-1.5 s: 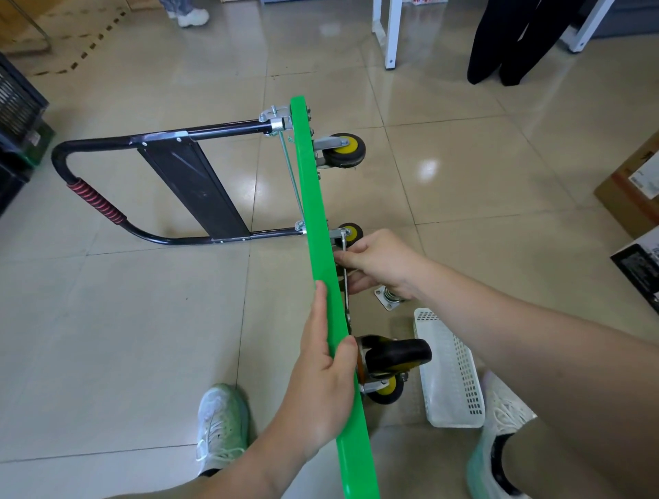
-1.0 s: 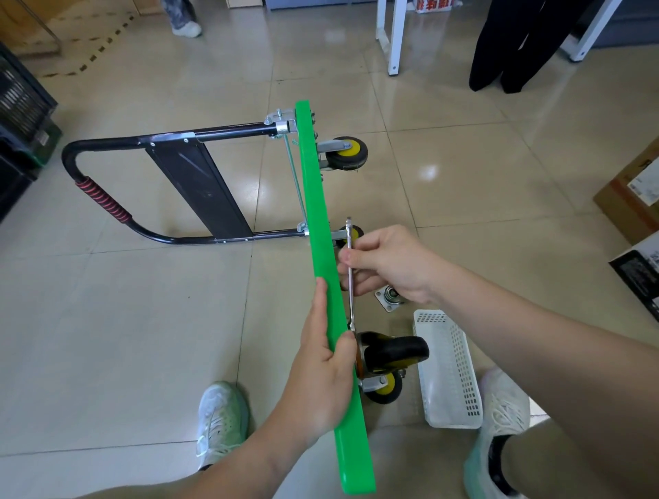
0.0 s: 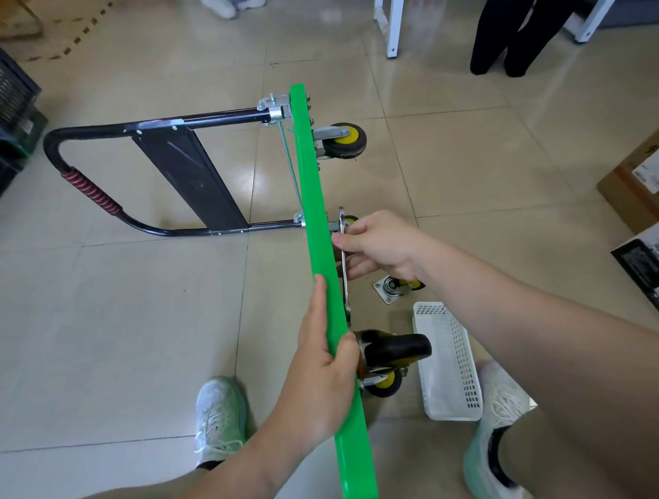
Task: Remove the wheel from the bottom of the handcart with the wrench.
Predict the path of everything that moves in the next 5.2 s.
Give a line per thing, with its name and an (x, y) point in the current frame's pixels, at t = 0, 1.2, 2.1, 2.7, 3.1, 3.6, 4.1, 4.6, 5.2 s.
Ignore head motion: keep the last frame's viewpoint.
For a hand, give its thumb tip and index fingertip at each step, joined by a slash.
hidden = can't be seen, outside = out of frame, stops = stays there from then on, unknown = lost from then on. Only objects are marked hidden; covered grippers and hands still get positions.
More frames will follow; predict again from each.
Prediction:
silver open-end wrench: (344, 265) (378, 257) (344, 263) (377, 263) (360, 258) (344, 262) (359, 287) (376, 256) (346, 260)
right hand: (331, 241)/(332, 248) (374, 235)/(372, 232) (333, 242)/(328, 245) (375, 248)/(372, 241) (353, 231)/(349, 237) (333, 241)/(328, 246) (347, 297)/(344, 286) (374, 232)/(370, 229) (337, 234)/(331, 239)

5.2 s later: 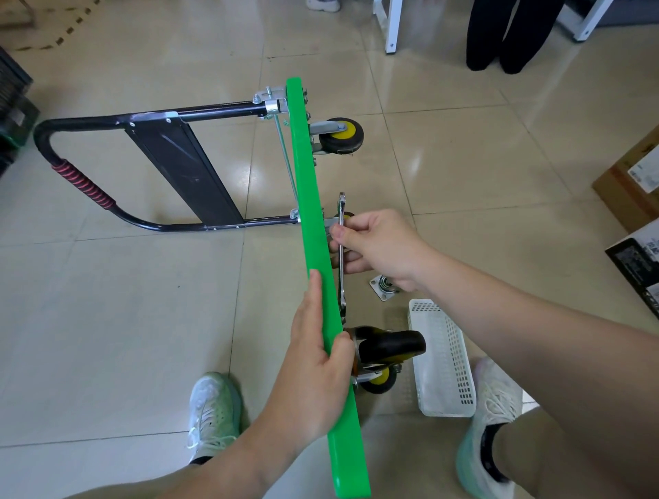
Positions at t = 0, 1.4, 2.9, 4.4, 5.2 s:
silver open-end wrench: (341, 256) (383, 251) (369, 297) (340, 259) (371, 313)
right hand: (332, 230)/(326, 235) (379, 228)/(376, 223) (362, 303)/(357, 283) (327, 231)/(325, 238) (363, 324)/(357, 304)

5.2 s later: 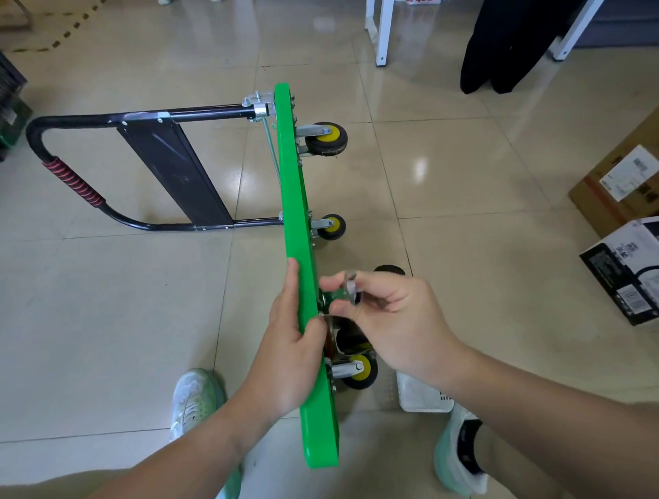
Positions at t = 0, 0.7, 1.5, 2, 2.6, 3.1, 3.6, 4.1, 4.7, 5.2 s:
silver open-end wrench: (340, 294) (324, 248) (337, 316) (357, 256) (323, 248) (321, 251) (348, 293) (346, 249) (320, 251) (320, 252)
right hand: (334, 305)/(326, 284) (317, 225)/(313, 229) (326, 320)/(314, 307) (357, 243)/(355, 228) (315, 223)/(311, 227) (312, 235)/(307, 230) (346, 300)/(339, 283) (346, 226)/(340, 226) (311, 226)/(306, 236) (313, 236)/(307, 229)

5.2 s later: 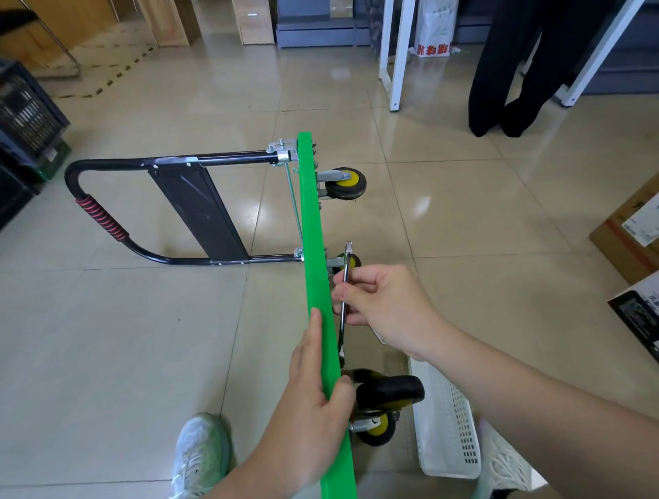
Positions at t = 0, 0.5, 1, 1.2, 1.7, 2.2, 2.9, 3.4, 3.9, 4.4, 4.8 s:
silver open-end wrench: (343, 303) (357, 327) (371, 350) (385, 312) (354, 299) (343, 304) (359, 298) (344, 308) (344, 302) (361, 339) (367, 301)
right hand: (335, 287)/(329, 280) (344, 337)/(340, 333) (367, 354)/(358, 331) (379, 306)/(378, 286) (351, 277)/(344, 275) (334, 278)/(330, 286) (353, 273)/(351, 279) (336, 285)/(339, 290) (339, 280)/(335, 284) (356, 343)/(352, 332) (366, 278)/(360, 277)

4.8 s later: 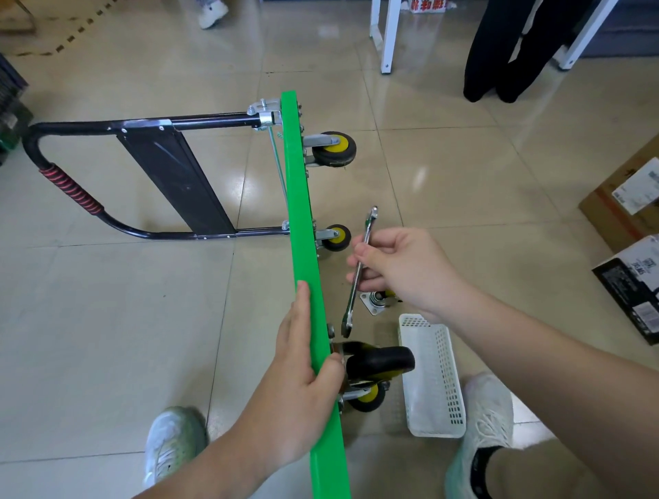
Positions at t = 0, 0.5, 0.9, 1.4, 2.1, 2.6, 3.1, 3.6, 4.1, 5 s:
silver open-end wrench: (357, 273) (327, 280) (333, 276) (355, 298) (335, 273) (330, 272) (351, 318) (367, 260) (330, 274) (356, 340)
right hand: (356, 248)/(350, 247) (317, 255)/(313, 264) (329, 259)/(321, 252) (348, 298)/(346, 284) (326, 245)/(322, 249) (325, 255)/(318, 250) (348, 323)/(336, 310) (370, 242)/(362, 234) (320, 253)/(313, 257) (351, 337)/(336, 321)

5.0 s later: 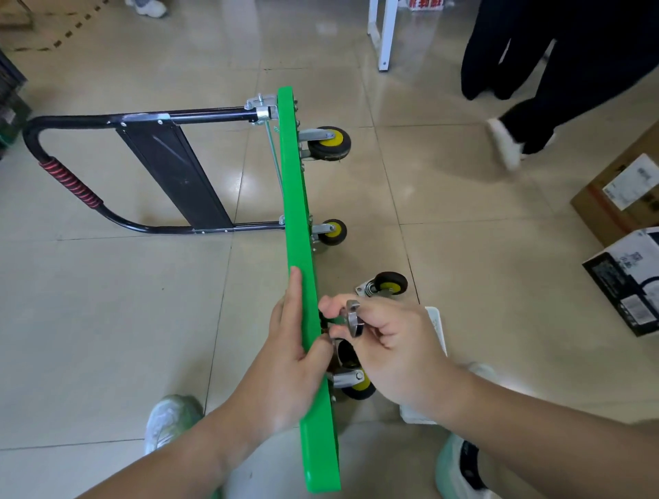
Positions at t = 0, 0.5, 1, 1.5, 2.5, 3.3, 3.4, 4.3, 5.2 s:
silver open-end wrench: (345, 319) (364, 249) (330, 255) (325, 260) (356, 244) (322, 259) (323, 257) (337, 249) (337, 257)
right hand: (341, 318)/(327, 301) (364, 238)/(357, 227) (324, 231)/(320, 235) (320, 244)/(313, 245) (356, 230)/(351, 218) (310, 237)/(307, 242) (313, 235)/(310, 242) (331, 230)/(329, 233) (339, 248)/(330, 240)

